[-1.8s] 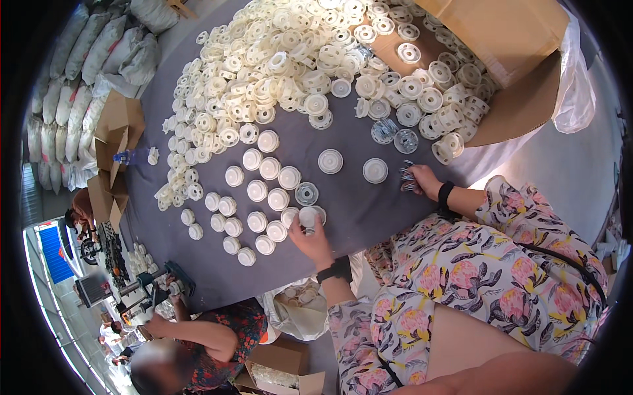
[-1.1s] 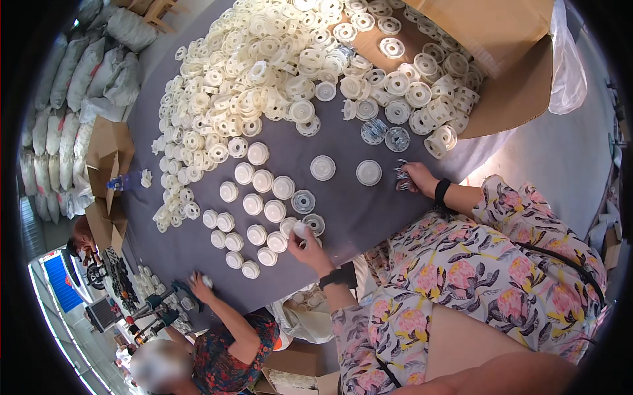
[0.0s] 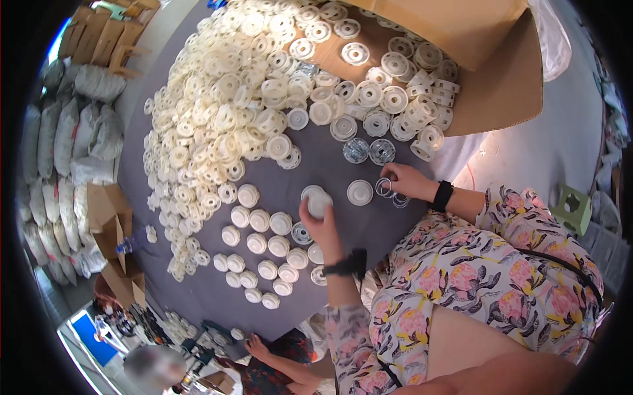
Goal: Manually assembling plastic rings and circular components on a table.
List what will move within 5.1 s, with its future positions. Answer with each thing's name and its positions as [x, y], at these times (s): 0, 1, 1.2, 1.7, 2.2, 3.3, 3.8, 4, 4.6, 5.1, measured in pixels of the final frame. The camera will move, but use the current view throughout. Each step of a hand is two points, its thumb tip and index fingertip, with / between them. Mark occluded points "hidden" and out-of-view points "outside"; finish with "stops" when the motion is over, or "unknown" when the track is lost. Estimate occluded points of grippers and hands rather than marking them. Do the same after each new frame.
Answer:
white round plastic cap: [319, 204] [315, 282] [315, 282] [315, 282] [315, 282] [315, 282] [315, 282] [315, 282] [302, 279] [257, 304]
small bunch of metal springs: [386, 186] [402, 187] [410, 191] [404, 183] [404, 178] [402, 172] hidden hidden hidden hidden
white perforated plastic disc: [343, 127] [343, 127] [341, 128] [331, 139] [315, 147] [315, 147] [315, 147] [315, 147] [315, 147] hidden
white round plastic cap: hidden hidden hidden hidden [297, 163] [297, 235] [297, 235] [297, 235] [299, 237] [241, 257]
white round plastic cap: [360, 193] [360, 193] [360, 193] [360, 193] [360, 193] [360, 193] [360, 193] [353, 200] [359, 207] [359, 207]
group of capped white plastic wheels: [257, 255] [257, 255] [257, 255] [257, 255] [257, 255] [257, 255] [257, 255] [257, 255] [263, 260] [238, 284]
left hand: [326, 205]/[306, 197] [338, 201]/[325, 193] [351, 134]/[332, 124] [338, 147]/[315, 136] [305, 161]/[289, 155] [325, 229]/[294, 230] [361, 211]/[353, 204] [350, 210]/[338, 206] [328, 259]/[298, 268] [283, 283]/[257, 290]
right hand: [383, 185]/[386, 177] [398, 185]/[400, 187] [406, 195]/[404, 191] [400, 188]/[397, 184] [400, 174]/[397, 178] [395, 173]/[395, 173] [377, 208]/[371, 208] [370, 213]/[364, 200] [320, 257]/[279, 241] [276, 279]/[240, 261]

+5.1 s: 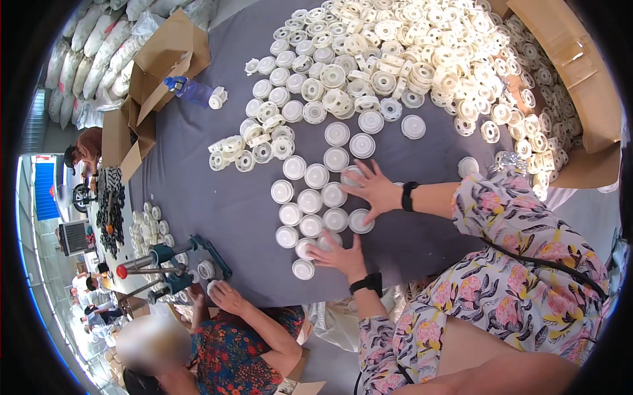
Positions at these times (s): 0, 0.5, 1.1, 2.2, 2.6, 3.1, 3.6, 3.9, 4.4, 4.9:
white round plastic cap: [329, 242] [287, 239] hidden hidden hidden hidden hidden hidden hidden hidden
white round plastic cap: [352, 178] [309, 187] hidden hidden hidden hidden hidden hidden hidden hidden
group of capped white plastic wheels: [312, 207] [278, 204] [285, 202] stops
heap of white perforated plastic discs: [405, 54] [405, 54] [404, 69] [430, 62] [432, 125] [423, 151] [414, 164] [404, 162] [405, 166] [404, 154]
left hand: [361, 232]/[327, 226] [330, 225]/[301, 219] [377, 95]/[353, 67] [421, 46]/[402, 24] [428, 104]/[427, 72] [424, 195]/[418, 166] [412, 200]/[392, 179] [406, 199]/[385, 180] [398, 204]/[384, 187] [360, 226]/[344, 218]
right hand: [372, 222]/[345, 182] [342, 209]/[323, 184] [431, 76]/[439, 54] [458, 58]/[466, 37] [460, 109]/[454, 86] [443, 181]/[440, 150] [431, 183]/[425, 162] [414, 182]/[403, 166] [417, 182]/[408, 170] [388, 206]/[384, 198]

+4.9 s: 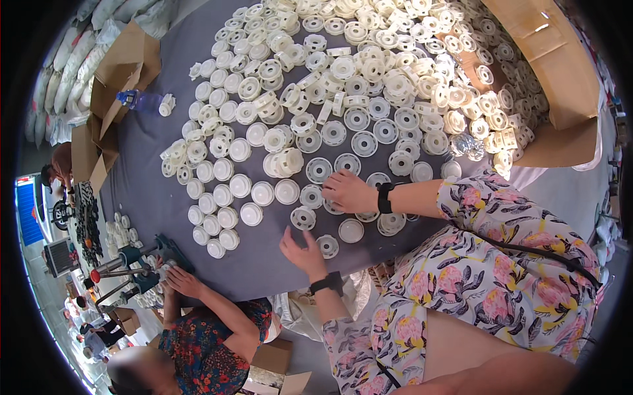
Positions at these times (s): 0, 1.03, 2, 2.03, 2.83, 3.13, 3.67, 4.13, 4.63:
tangled bunch of metal springs: [461, 144] [461, 144] [461, 144] [461, 144] [461, 144] [461, 144] [461, 144] [453, 144] [447, 173]
left hand: [308, 230]/[290, 223] [359, 242]/[343, 227] [383, 229]/[377, 208] [388, 229]/[381, 208] [389, 232]/[372, 220] [391, 233]/[381, 222] [379, 225]/[379, 219] [383, 235]/[383, 223] [444, 185]/[444, 164]
right hand: [336, 203]/[331, 195] [371, 219]/[352, 209] [402, 198]/[388, 188] [405, 198]/[392, 189] [390, 223]/[381, 218] [391, 228]/[383, 221] [433, 185]/[428, 180] [450, 154]/[453, 138] [440, 182]/[434, 163]

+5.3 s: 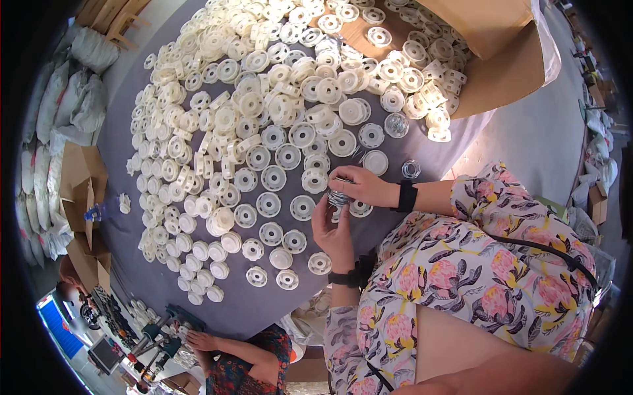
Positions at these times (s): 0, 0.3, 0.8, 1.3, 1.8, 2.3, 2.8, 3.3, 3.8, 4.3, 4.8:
tangled bunch of metal springs: [339, 194] [325, 209] [333, 188] [319, 225] [318, 229] [282, 201] [301, 268] [269, 265] [276, 284] [288, 264] [295, 212]
left hand: [346, 208]/[327, 196] [328, 219]/[316, 209] [283, 253]/[286, 247] [330, 235]/[307, 222] [314, 246]/[326, 240] [316, 261]/[303, 259] [303, 277]/[301, 270] [290, 278]/[287, 276] [284, 277]/[271, 278] [294, 269]/[293, 260] [299, 242]/[287, 233]
right hand: [330, 185]/[331, 185] [317, 201]/[319, 197] [324, 194]/[325, 189] [308, 209]/[312, 221] [299, 229]/[302, 225] [273, 193]/[281, 195] [313, 268]/[295, 263] [282, 271]/[263, 261] [265, 281]/[265, 272] [294, 267]/[284, 258] [299, 214]/[296, 208]

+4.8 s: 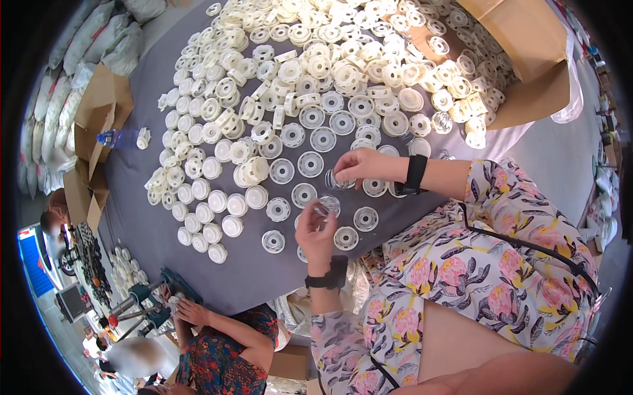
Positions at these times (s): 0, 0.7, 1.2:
left hand: [331, 213]/[319, 201] [344, 198]/[329, 183] [332, 191]/[342, 194]
right hand: [340, 183]/[336, 178] [336, 177]/[337, 182] [358, 187]/[345, 175]

